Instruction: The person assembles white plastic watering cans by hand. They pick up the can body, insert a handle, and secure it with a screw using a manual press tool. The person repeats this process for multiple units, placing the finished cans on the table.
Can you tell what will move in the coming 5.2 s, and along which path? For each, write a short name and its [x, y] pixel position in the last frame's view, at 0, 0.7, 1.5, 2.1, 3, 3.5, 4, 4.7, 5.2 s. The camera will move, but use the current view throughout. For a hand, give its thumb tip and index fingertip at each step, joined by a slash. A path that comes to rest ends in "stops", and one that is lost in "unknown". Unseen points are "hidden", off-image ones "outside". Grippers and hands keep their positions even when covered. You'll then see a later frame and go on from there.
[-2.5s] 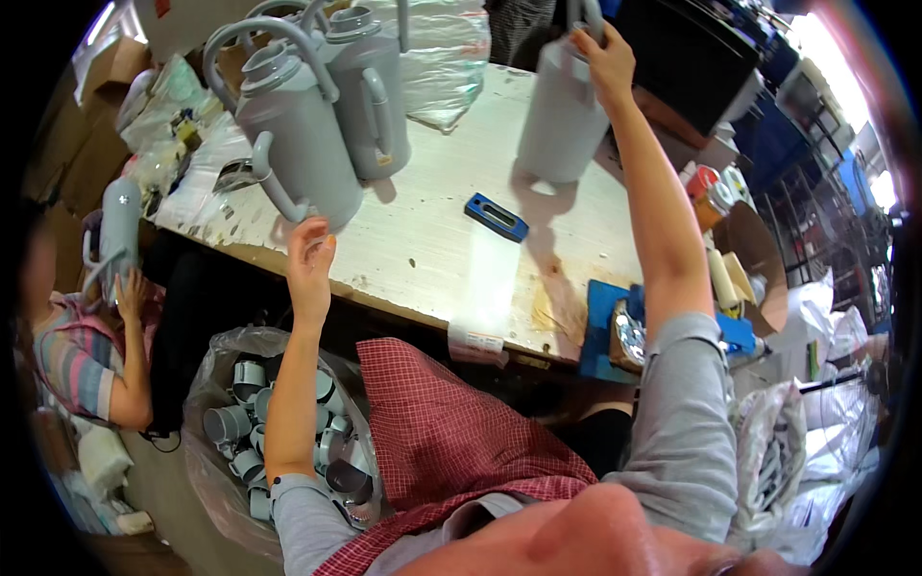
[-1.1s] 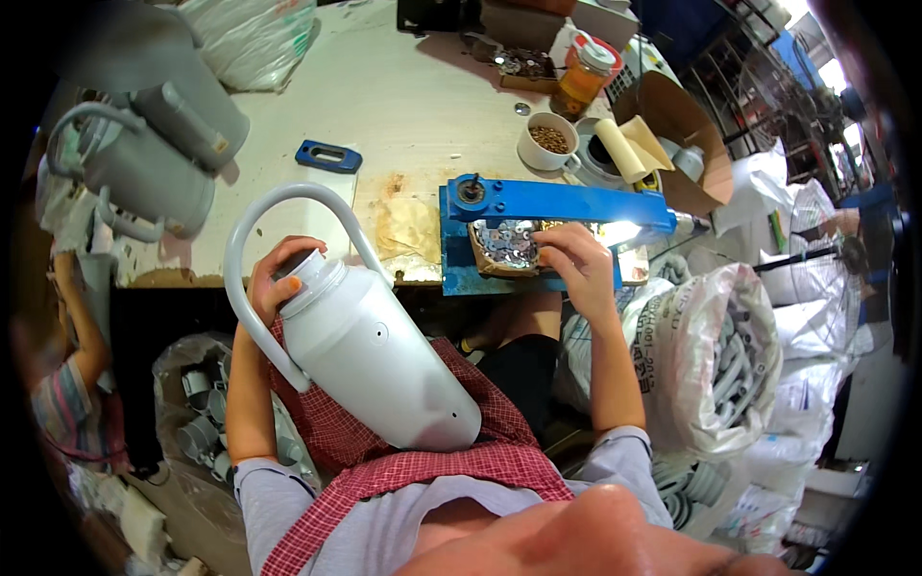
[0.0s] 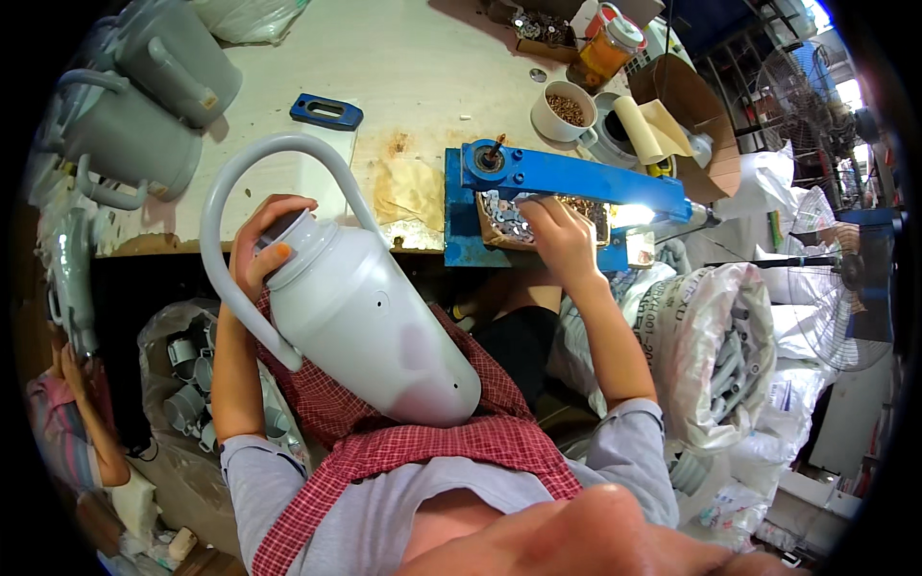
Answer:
grey plastic jug body with loop handle: [369, 325] [343, 318] [420, 176] [538, 167] [504, 168] [552, 185] [516, 167] [508, 161] [519, 162]
grey plastic side handle: hidden hidden hidden hidden hidden [718, 181] [547, 132] [539, 130] [546, 124]
left hand: [286, 250]/[309, 206] [259, 254]/[274, 223] [225, 197]/[248, 168] [385, 158]/[387, 133] [342, 157]/[352, 148] [406, 180]/[413, 169] [456, 195]/[443, 163] [463, 202]/[441, 171] [442, 176]/[444, 168]
right hand: [530, 216]/[524, 209] [537, 142]/[533, 130] [572, 223]/[597, 201] [661, 237]/[669, 219] [727, 345]/[740, 344] [705, 205]/[734, 151] [554, 154]/[538, 107] [537, 148]/[537, 109] [528, 149]/[550, 108]

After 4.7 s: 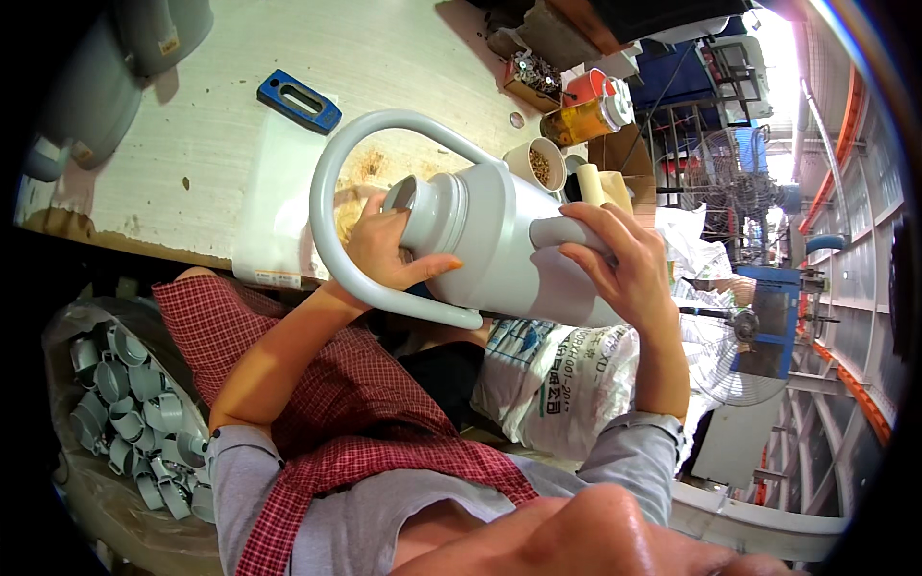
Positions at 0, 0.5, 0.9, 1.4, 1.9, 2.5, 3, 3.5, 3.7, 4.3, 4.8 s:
grey plastic jug body with loop handle: [521, 245] [523, 242] [425, 227] [287, 265] [294, 273] [295, 273] [279, 280] [275, 276] [279, 265] [302, 271] [422, 248]
grey plastic side handle: [569, 233] [564, 218] [437, 100] [218, 144] [234, 172] [240, 170] [208, 188] [197, 180] [207, 167] [235, 167] [397, 151]
left hand: [458, 267]/[432, 224] [444, 238]/[433, 219] [200, 227]/[228, 204] [99, 331]/[126, 285] [112, 341]/[140, 306] [112, 339]/[138, 303] [102, 359]/[128, 319] [104, 364]/[124, 324] [108, 354]/[129, 315] [116, 341]/[144, 307] [179, 238]/[222, 216]
right hand: [562, 249]/[573, 213] [541, 237]/[571, 203] [581, 323]/[599, 319] [510, 270]/[513, 257] [531, 291]/[536, 283] [518, 231]/[524, 226] [488, 281]/[491, 269] [504, 279]/[501, 274] [556, 250]/[562, 247] [535, 241]/[537, 234] [539, 284]/[577, 246]

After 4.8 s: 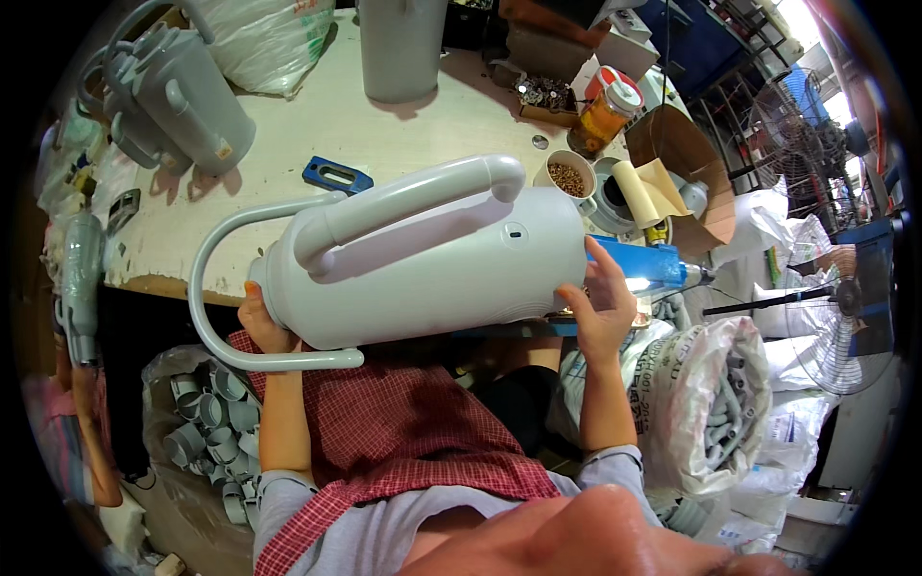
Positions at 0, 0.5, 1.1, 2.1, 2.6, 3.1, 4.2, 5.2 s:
grey plastic jug body with loop handle: [426, 268] [422, 268] [412, 271] [383, 244] [338, 298] [403, 312] [337, 407] [316, 452]
grey plastic side handle: [409, 196] [403, 192] [424, 184] [389, 152] [276, 232] [354, 234] [288, 375] [300, 435]
round grey plastic base cap: hidden hidden hidden hidden hidden hidden [502, 327] [436, 355]
left hand: [246, 282]/[281, 268] [252, 277]/[285, 282] [245, 271]/[275, 266] [264, 241]/[290, 236] [189, 315]/[214, 299] [250, 328]/[279, 310] [196, 457]/[215, 434] [207, 523]/[221, 509]
right hand: [555, 285]/[586, 237] [559, 245]/[578, 187] [510, 221]/[502, 180] [486, 217]/[498, 176] [627, 504]/[655, 502] [643, 491]/[675, 498] [463, 473]/[477, 396] [407, 396]/[395, 385]

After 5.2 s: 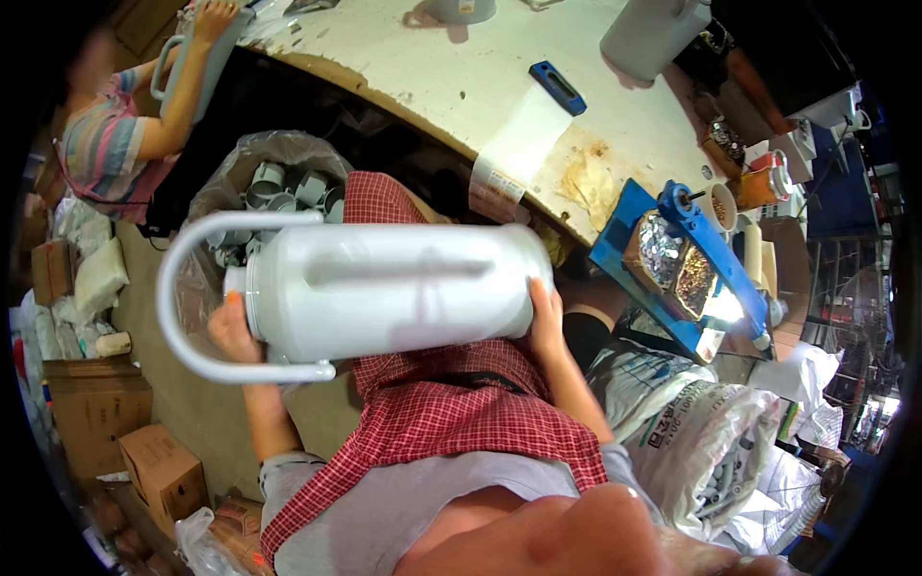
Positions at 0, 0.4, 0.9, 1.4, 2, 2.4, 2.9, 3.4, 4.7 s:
grey plastic jug body with loop handle: [389, 291] [346, 254] [411, 268] [418, 269] [414, 268] [403, 261] outside outside outside
grey plastic jug body with loop handle: [651, 36] [651, 36] [651, 36] [651, 36] [651, 36] [651, 36] [647, 24] [628, 25] [496, 275]
grey plastic side handle: [396, 261] [319, 329] [427, 253] [449, 240] [445, 244] [427, 250] outside outside outside
round grey plastic base cap: [530, 279] [456, 362] [472, 379] [473, 379] [470, 379] [465, 372] [394, 70] [383, 49] [383, 49]
small barcode sticker: hidden hidden [484, 260] [470, 360] [464, 355] [465, 347] hidden hidden hidden
left hand: [232, 289]/[254, 287] [236, 156]/[269, 158] [345, 135]/[359, 155] [352, 136]/[363, 155] [359, 132]/[370, 150] [341, 136]/[359, 147] outside outside [516, 118]/[538, 155]
right hand: [530, 278]/[511, 269] [504, 183]/[511, 168] [506, 268]/[507, 263] [474, 339]/[474, 305] [470, 338]/[466, 300] [482, 367]/[492, 293] outside outside [684, 287]/[688, 281]

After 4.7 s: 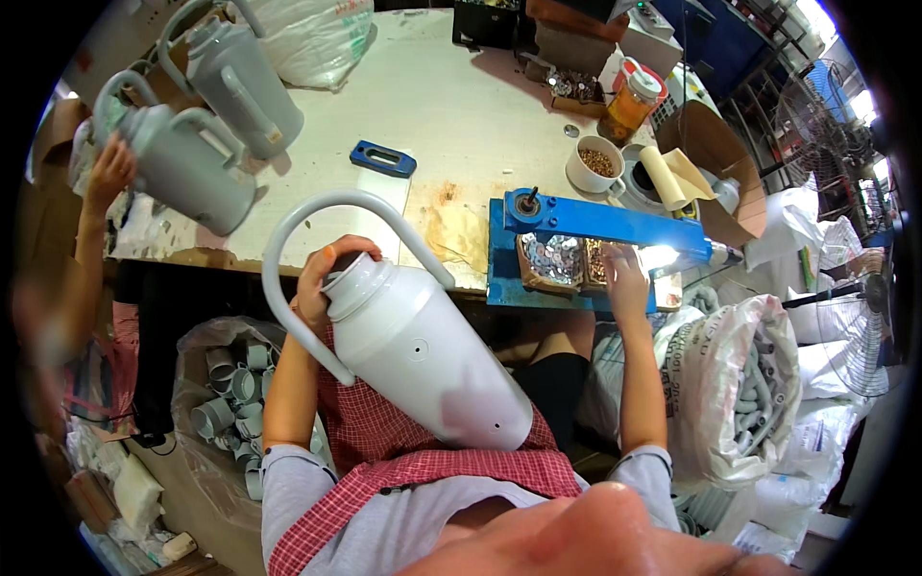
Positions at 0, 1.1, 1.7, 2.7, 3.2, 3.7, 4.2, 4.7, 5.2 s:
grey plastic jug body with loop handle: [429, 357] [409, 358] [410, 362] [366, 309] [496, 223] [565, 226] [545, 230] [539, 222] [554, 233]
left hand: [328, 247]/[375, 259] [307, 296]/[329, 279] [312, 302]/[303, 312] [214, 299]/[241, 292] [318, 221]/[350, 219] [443, 226]/[452, 231] [402, 211]/[417, 215] [404, 196]/[419, 194] [419, 218]/[426, 217]
right hand: [607, 264]/[609, 255] [562, 265]/[557, 259] [562, 264]/[559, 258] [536, 256]/[544, 222] [614, 285]/[615, 272] [667, 290]/[667, 277] [648, 312]/[663, 296] [757, 375]/[761, 362] [781, 330]/[793, 317]

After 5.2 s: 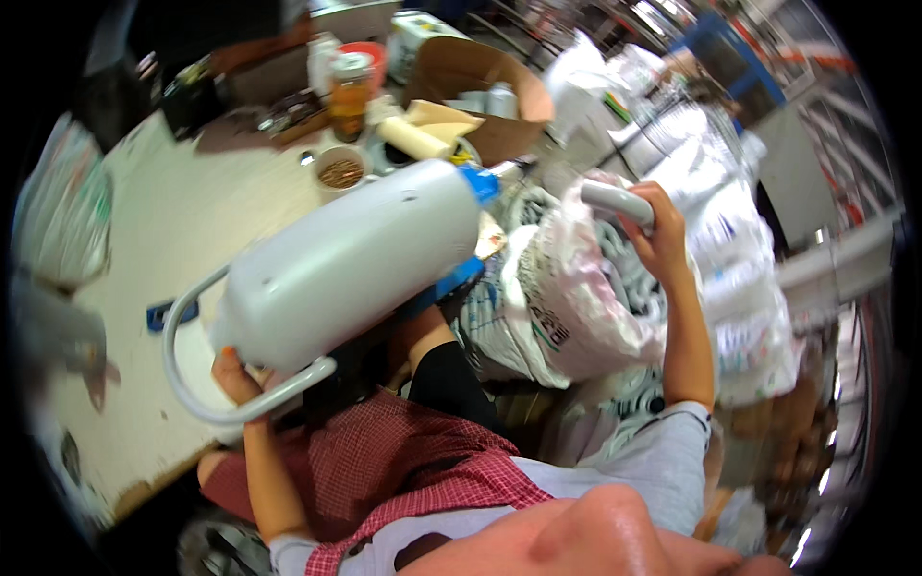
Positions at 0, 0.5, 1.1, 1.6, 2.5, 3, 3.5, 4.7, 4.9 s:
grey plastic jug body with loop handle: [350, 265] [298, 290] [296, 293] [295, 294] [225, 371] [255, 416] [255, 417] [237, 429] [230, 433]
grey plastic side handle: [619, 202] [291, 249] [295, 256] [294, 257] [122, 329] [174, 387] [182, 387] [140, 400] [138, 415]
left hand: [229, 348]/[237, 337] [292, 343]/[265, 314] [303, 342]/[267, 318] [302, 340]/[265, 317] [152, 509]/[151, 474] [185, 541]/[185, 508] [189, 539]/[190, 509] [205, 546]/[200, 528] [207, 556]/[199, 529]
right hand: [621, 214]/[627, 194] [312, 254]/[269, 233] [317, 259]/[270, 243] [313, 264]/[271, 245] [423, 274]/[420, 266] [410, 280]/[407, 275] [288, 279]/[283, 272] [358, 277]/[353, 273] [374, 280]/[366, 275]

